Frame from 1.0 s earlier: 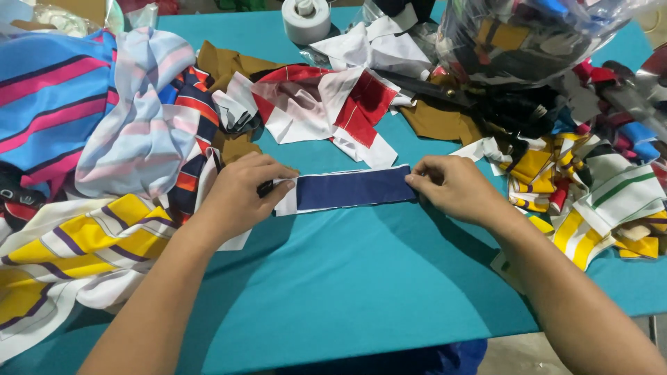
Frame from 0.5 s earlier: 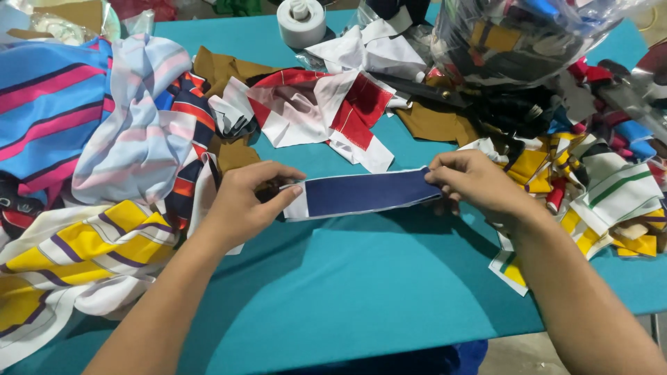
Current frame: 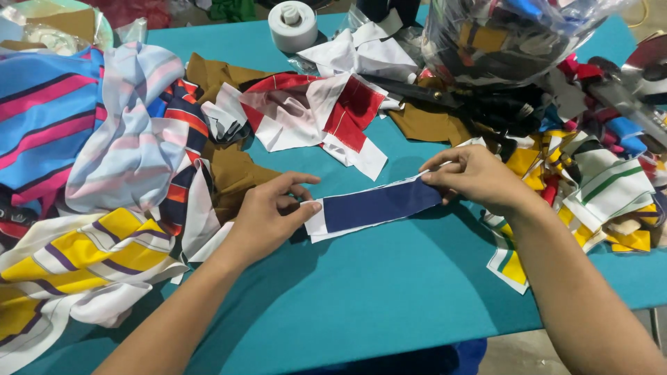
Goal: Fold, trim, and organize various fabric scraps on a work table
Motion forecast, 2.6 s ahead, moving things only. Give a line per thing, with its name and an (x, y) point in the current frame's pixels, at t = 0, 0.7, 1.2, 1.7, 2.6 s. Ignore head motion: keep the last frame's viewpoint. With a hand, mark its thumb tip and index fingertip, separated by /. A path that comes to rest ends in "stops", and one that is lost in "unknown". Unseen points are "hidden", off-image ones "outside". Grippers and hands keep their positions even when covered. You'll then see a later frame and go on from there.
navy and white fabric strip: (373, 206) (439, 205) (453, 195) (479, 183) (429, 210)
left hand: (312, 207)/(319, 183) (391, 221)/(387, 204) (449, 263)/(466, 215) (472, 246)/(482, 202) (402, 258)/(411, 222)
right hand: (427, 178)/(423, 169) (483, 169)/(484, 167) (489, 168)/(487, 162) (491, 168)/(488, 161) (456, 183)/(451, 173)

